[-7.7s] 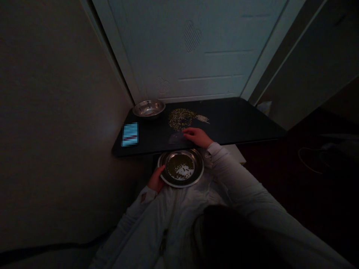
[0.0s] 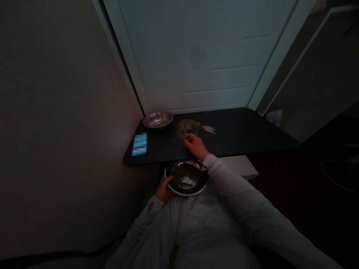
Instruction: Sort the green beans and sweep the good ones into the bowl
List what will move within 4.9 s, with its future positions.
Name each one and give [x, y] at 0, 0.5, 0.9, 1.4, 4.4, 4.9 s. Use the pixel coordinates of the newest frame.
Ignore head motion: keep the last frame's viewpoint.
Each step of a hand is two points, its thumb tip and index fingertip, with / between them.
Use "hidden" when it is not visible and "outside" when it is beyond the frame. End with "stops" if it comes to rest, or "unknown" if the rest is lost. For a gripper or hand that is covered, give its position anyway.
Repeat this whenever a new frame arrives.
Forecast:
clear plastic scraper: [180, 140] [181, 142] [179, 144] [178, 148] hidden hidden
right hand: [185, 140]/[184, 139] [185, 144]/[184, 142] [184, 144]/[183, 142] [183, 148]/[181, 148] unknown

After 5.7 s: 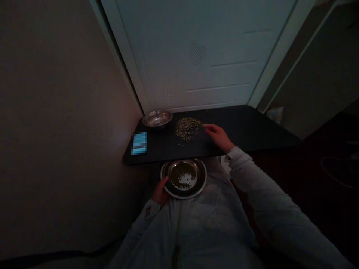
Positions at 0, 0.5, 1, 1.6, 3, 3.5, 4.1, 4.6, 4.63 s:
clear plastic scraper: [199, 132] [196, 135] [194, 141] [192, 151] [189, 141] [189, 141] [187, 150] [192, 139] [194, 137]
right hand: [206, 131]/[203, 128] [204, 136]/[200, 132] [202, 140]/[198, 136] [197, 149]/[193, 147] [196, 139]/[193, 136] [196, 140]/[192, 137] [193, 147]/[190, 145] [198, 137]/[196, 136] [199, 136]/[197, 134]

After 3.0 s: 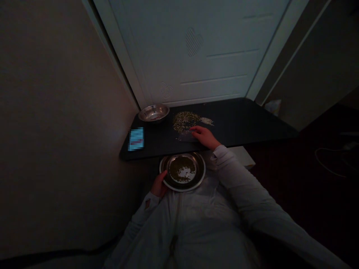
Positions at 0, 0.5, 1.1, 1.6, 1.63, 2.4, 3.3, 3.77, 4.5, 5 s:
clear plastic scraper: [186, 136] [186, 136] [183, 144] [188, 134] [190, 132] [186, 137] [208, 126] [208, 121] [190, 126] [190, 126]
right hand: [192, 134]/[189, 131] [192, 135]/[189, 132] [189, 142]/[186, 139] [194, 132]/[192, 130] [195, 130]/[193, 129] [191, 138]/[191, 135] [215, 129]/[215, 127] [216, 122]/[215, 122] [196, 123]/[194, 122] [195, 125]/[193, 124]

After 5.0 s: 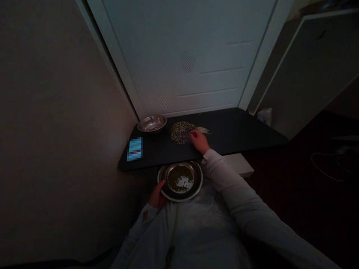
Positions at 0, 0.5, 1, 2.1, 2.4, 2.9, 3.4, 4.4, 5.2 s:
clear plastic scraper: [186, 137] [186, 137] [185, 139] [178, 142] [177, 142] [175, 145] [174, 149] [174, 154] [175, 155]
right hand: [191, 135]/[189, 135] [192, 136]/[190, 135] [191, 136]/[189, 136] [182, 141]/[181, 140] [182, 140]/[181, 140] [180, 142]/[179, 141] [179, 144]/[177, 143] [178, 149]/[176, 149] [179, 150]/[178, 150]

